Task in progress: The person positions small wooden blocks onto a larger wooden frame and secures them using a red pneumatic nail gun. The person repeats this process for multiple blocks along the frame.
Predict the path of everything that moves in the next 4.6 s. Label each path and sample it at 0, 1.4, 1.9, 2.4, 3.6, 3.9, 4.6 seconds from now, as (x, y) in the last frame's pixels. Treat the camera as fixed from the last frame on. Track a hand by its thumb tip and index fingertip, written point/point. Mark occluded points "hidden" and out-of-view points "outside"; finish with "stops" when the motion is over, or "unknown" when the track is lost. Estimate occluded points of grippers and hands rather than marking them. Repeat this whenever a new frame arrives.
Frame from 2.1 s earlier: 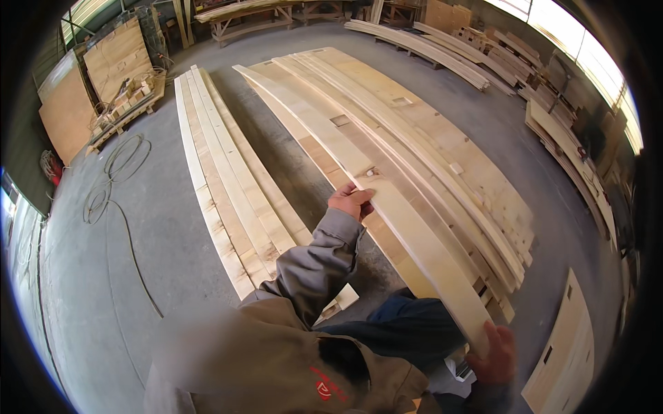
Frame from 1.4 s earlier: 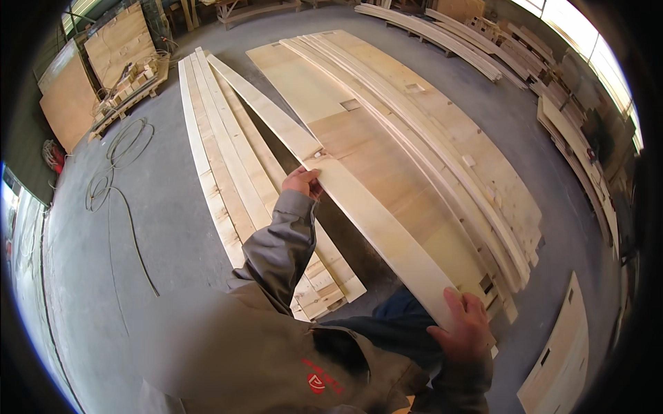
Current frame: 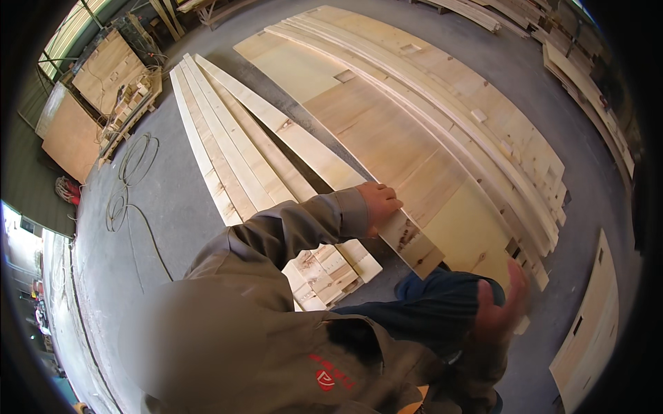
long wooden plank with dark knots: (316, 157) (287, 172) (305, 189) (304, 186) (278, 154) stops
left hand: (376, 229)/(399, 207) (334, 249)/(354, 236) (331, 250)/(353, 235) (330, 248)/(350, 232) (325, 280)/(333, 246) (325, 277)/(334, 244) (375, 214)/(378, 194)
right hand: (485, 281)/(511, 262) (506, 330)/(522, 321) (498, 327)/(514, 318) (495, 325)/(510, 315) (495, 342)/(511, 329) (491, 352)/(509, 342) (509, 378)/(526, 369)

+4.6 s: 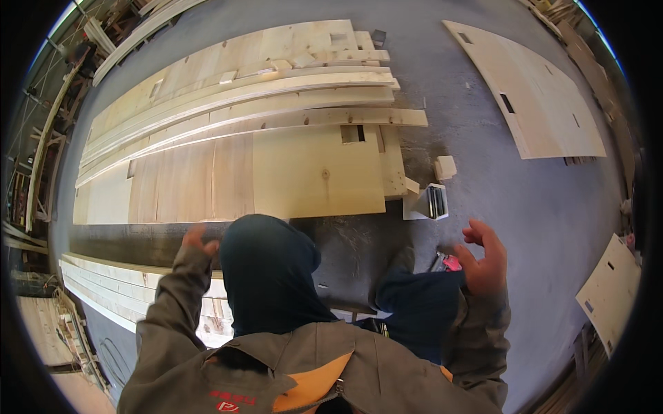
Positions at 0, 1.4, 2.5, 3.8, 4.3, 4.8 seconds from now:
long pale wooden plank: (228, 112) (253, 133) (211, 198) (230, 200) (254, 196) (252, 199)
left hand: (217, 245)/(205, 229) (277, 138)/(283, 127) (268, 212)/(271, 197) (221, 216)/(225, 190) (301, 211)/(304, 180) (288, 214)/(294, 187)
right hand: (460, 250)/(471, 222) (461, 229)/(461, 207) (386, 235)/(380, 199) (316, 208)/(315, 178) (394, 201)/(405, 193) (444, 185)/(462, 178)

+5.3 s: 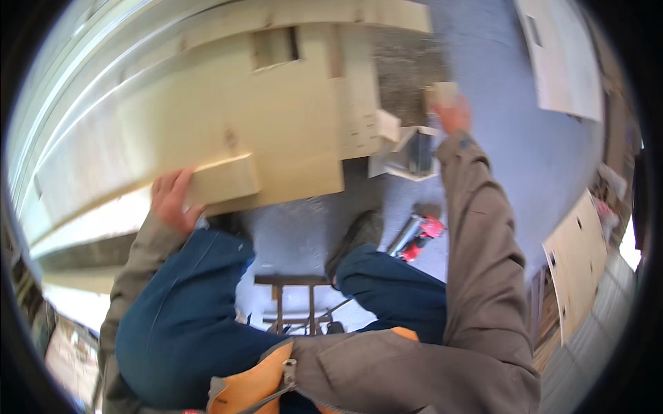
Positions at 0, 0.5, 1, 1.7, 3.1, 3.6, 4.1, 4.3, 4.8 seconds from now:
small square wooden block: (444, 95) (353, 133) (261, 175) (265, 177) (269, 171) (268, 173) (266, 176) (277, 172) (271, 179)
left hand: (197, 207)/(190, 168) (200, 200)/(193, 164) (202, 201)/(193, 164) (207, 201)/(191, 159) (256, 187)/(252, 148) (260, 190)/(248, 144) stops
right hand: (434, 103)/(455, 97) (344, 144)/(377, 119) (293, 176)/(278, 141) (302, 182)/(305, 136) (297, 182)/(305, 149) (296, 185)/(301, 150) (296, 176)/(289, 138) (312, 168)/(319, 132) (310, 170)/(279, 143)

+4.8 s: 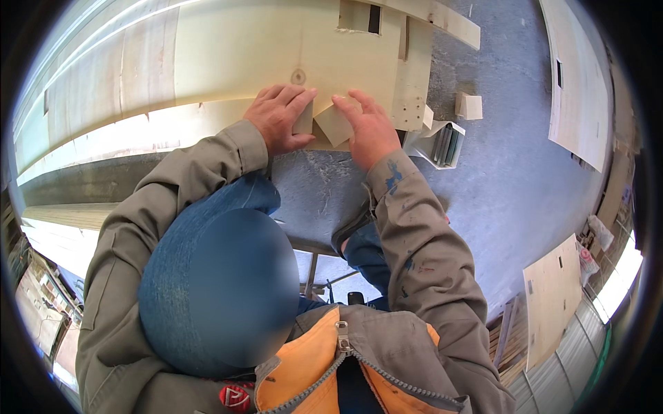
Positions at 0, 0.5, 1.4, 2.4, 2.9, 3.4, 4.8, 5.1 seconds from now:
small square wooden block: (337, 123) (354, 119) (330, 122) (336, 117) (333, 117) (333, 117) (363, 111) (332, 119)
left hand: (306, 136)/(314, 88) (307, 127)/(311, 88) (304, 115)/(304, 108) (280, 92)/(285, 72) (311, 142)/(323, 96) (309, 134)/(320, 92) (302, 136)/(311, 86) (301, 136)/(310, 88)
right hand: (359, 133)/(340, 99) (350, 145)/(367, 105) (337, 141)/(338, 99) (342, 137)/(348, 96) (341, 140)/(343, 96) (343, 141)/(348, 97) (367, 132)/(378, 93) (336, 138)/(339, 100)

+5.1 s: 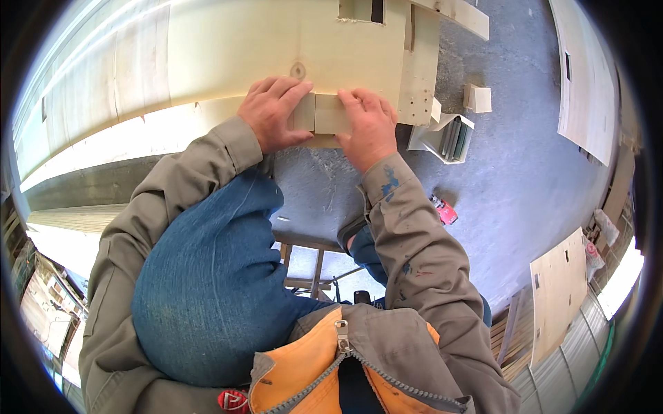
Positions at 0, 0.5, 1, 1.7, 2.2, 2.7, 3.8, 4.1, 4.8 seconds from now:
left hand: (303, 133)/(310, 83) (304, 131)/(310, 86) (305, 130)/(312, 86) (305, 131)/(312, 84) (306, 131)/(313, 84) (297, 120)/(311, 81) (310, 130)/(317, 88) stops
right hand: (340, 134)/(341, 93) (340, 131)/(340, 90) (356, 113)/(354, 104) (343, 128)/(340, 90) (341, 132)/(336, 94) (343, 134)/(351, 90) (347, 134)/(353, 92) (347, 136)/(352, 91) (344, 137)/(357, 100)

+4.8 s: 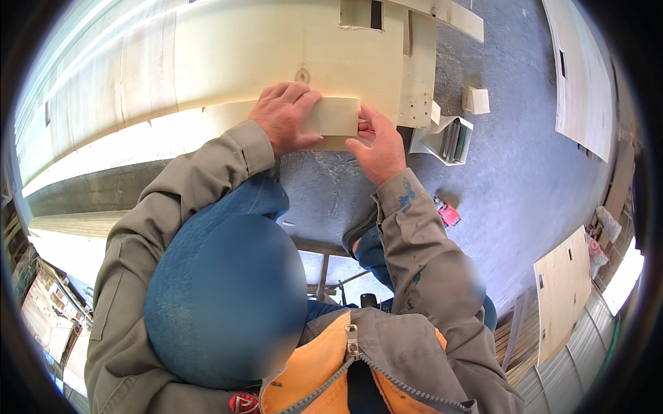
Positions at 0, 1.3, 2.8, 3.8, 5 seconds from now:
right hand: (349, 141)/(361, 105) (357, 139)/(365, 103) (351, 149)/(359, 100) (355, 138)/(361, 97) (346, 138)/(351, 95)

